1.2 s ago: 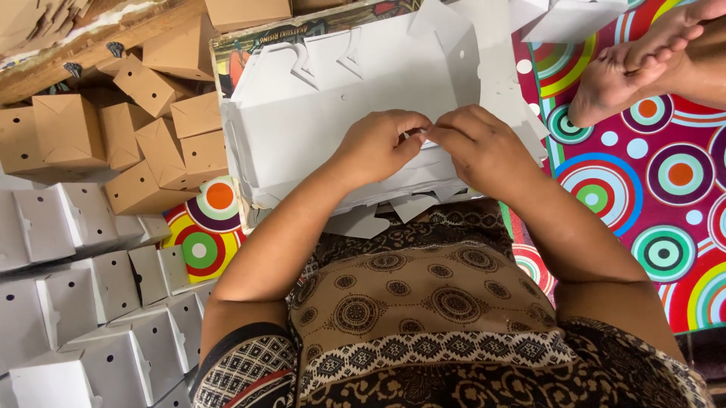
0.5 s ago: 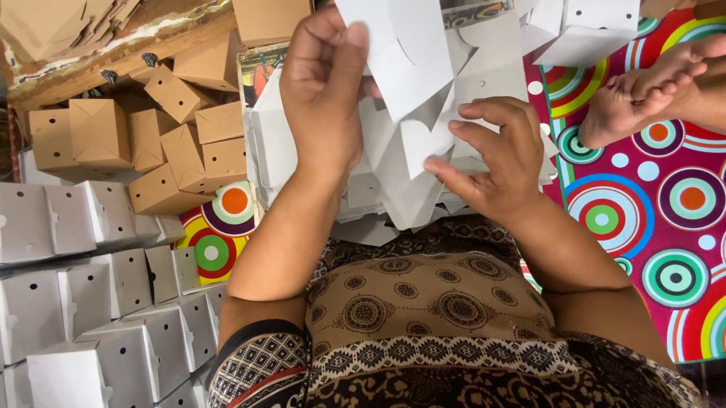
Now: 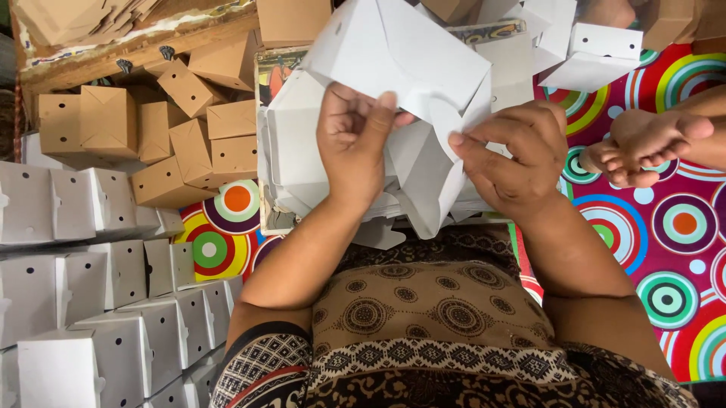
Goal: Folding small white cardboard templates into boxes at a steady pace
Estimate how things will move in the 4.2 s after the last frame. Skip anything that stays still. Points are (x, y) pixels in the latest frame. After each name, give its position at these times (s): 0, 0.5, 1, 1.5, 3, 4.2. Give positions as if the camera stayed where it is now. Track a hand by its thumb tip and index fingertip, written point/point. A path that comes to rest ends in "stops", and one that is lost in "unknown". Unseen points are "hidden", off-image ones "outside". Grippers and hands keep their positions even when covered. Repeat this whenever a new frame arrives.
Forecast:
white cardboard box template: (408, 96) (413, 100) (457, 114) (458, 129) (459, 121) (430, 75)
left hand: (390, 101)/(373, 94) (434, 121)/(420, 100) (409, 192)/(423, 166) (404, 196)/(409, 179) (406, 124)/(414, 141) (421, 51)/(407, 65)
right hand: (463, 137)/(454, 138) (452, 113)/(450, 103) unknown

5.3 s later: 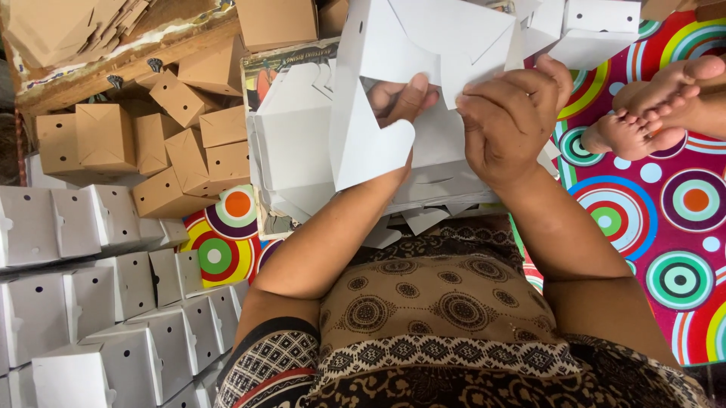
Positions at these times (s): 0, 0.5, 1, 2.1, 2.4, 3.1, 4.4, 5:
white cardboard box template: (420, 74) (434, 100) (415, 118) (419, 110) (421, 112) (416, 122) hidden hidden
flat white cardboard template: (374, 142) (374, 142) (374, 142) (374, 142) (374, 142) (374, 142) (404, 130) (408, 130)
left hand: (423, 82)/(426, 97) (473, 124)/(465, 105) (378, 177)/(365, 150) (383, 151)/(349, 102) (398, 165)/(379, 98) (382, 166)/(382, 123) (425, 185)/(428, 168) (429, 198)/(432, 172)
right hand: (474, 98)/(462, 101) (490, 102)/(505, 111) (485, 132)/(501, 108) (451, 135)/(465, 80) (462, 157)/(464, 83) (452, 134)/(464, 92) (531, 187)/(519, 161) (532, 175)/(520, 158)

